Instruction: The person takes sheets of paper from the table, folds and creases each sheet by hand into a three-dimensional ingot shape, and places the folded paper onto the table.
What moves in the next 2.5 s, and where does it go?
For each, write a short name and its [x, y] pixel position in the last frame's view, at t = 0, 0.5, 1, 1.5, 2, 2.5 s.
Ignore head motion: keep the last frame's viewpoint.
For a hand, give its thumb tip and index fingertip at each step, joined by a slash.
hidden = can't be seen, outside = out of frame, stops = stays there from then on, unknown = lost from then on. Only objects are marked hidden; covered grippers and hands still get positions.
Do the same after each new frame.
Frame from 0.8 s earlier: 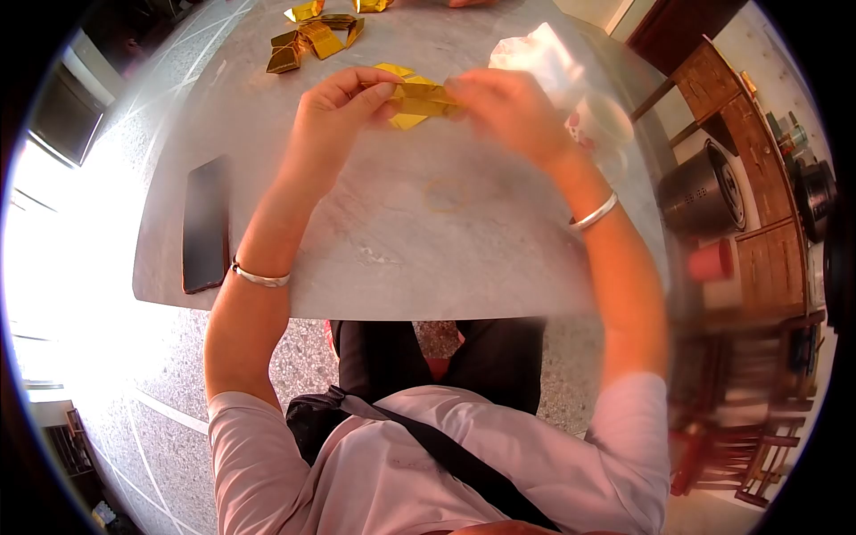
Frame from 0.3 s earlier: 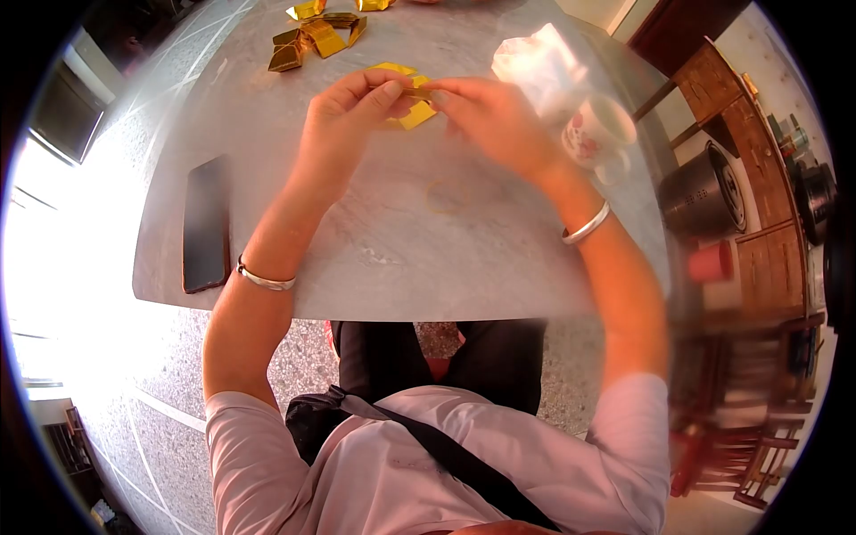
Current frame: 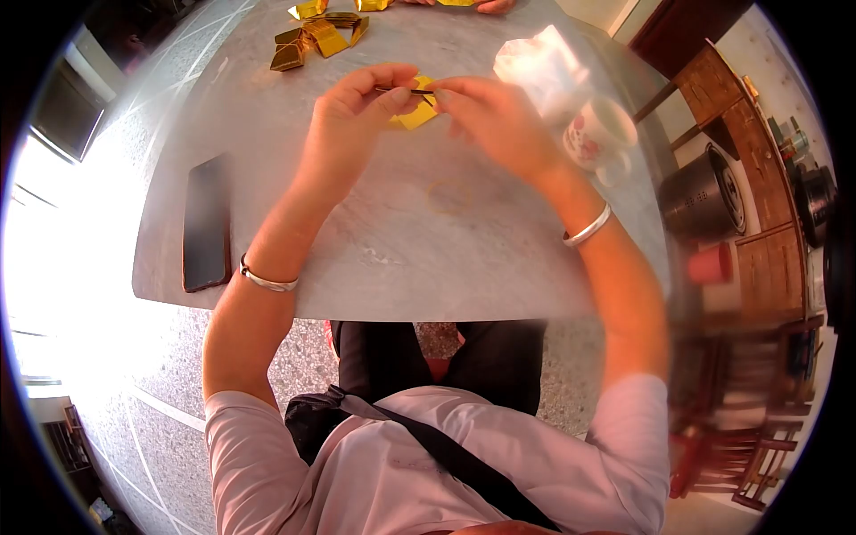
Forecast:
left hand: [401, 89]/[409, 75] [410, 104]/[417, 79] [392, 95]/[385, 98] [388, 104]/[373, 122] [381, 103]/[370, 117] [382, 94]/[373, 103]
right hand: [442, 97]/[432, 97] [453, 98]/[446, 89] [465, 100]/[475, 100] [461, 97]/[473, 102] [456, 98]/[470, 106] [465, 86]/[480, 103]

